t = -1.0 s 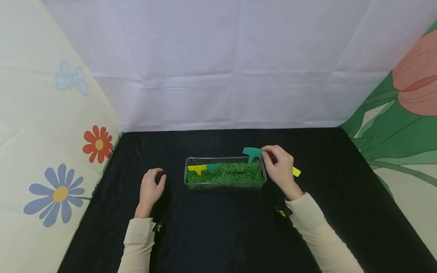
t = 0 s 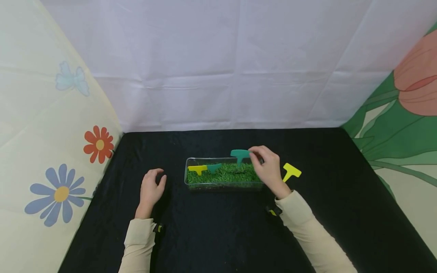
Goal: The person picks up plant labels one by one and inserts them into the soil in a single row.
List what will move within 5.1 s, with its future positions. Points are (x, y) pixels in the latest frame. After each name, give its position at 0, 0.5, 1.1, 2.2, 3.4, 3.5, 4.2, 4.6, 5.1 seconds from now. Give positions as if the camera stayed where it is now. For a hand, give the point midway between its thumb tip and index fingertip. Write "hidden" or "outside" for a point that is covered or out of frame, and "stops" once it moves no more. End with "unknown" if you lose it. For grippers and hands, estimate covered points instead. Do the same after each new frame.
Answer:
teal T-shaped plant label: (240, 155) (234, 158) (228, 163) (227, 166) stops
right hand: (258, 152) (251, 156) (244, 159) (245, 163) stops

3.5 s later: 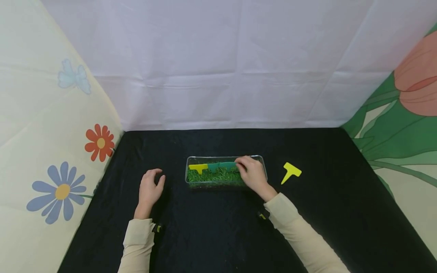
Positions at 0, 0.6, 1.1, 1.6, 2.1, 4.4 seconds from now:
right hand: (244, 163) (244, 163) (244, 164) (244, 164) (244, 166) (270, 165)

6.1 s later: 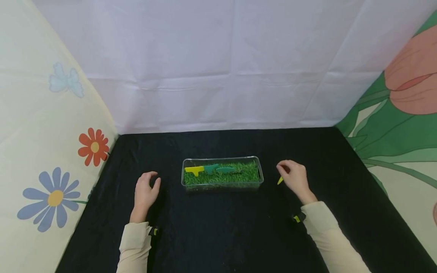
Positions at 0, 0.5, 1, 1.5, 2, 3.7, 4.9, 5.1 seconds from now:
right hand: (287, 166) (296, 166) (300, 165) (303, 165) (305, 167) (303, 173) stops

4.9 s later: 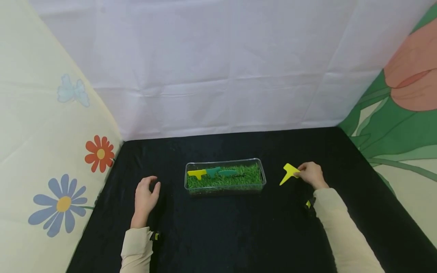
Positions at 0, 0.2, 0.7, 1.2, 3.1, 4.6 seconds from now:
yellow T-shaped plant label: (290, 172) (291, 172) (291, 171) (292, 170) (286, 158) (274, 153)
right hand: (307, 173) (307, 173) (308, 171) (308, 169) (304, 154) (291, 149)

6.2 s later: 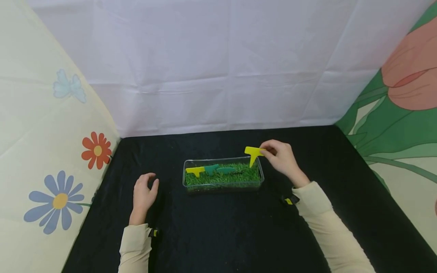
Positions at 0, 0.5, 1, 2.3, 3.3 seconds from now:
yellow T-shaped plant label: (254, 153) (247, 158) (244, 162) (242, 167) hidden
right hand: (270, 150) (262, 155) (258, 159) (254, 165) unknown

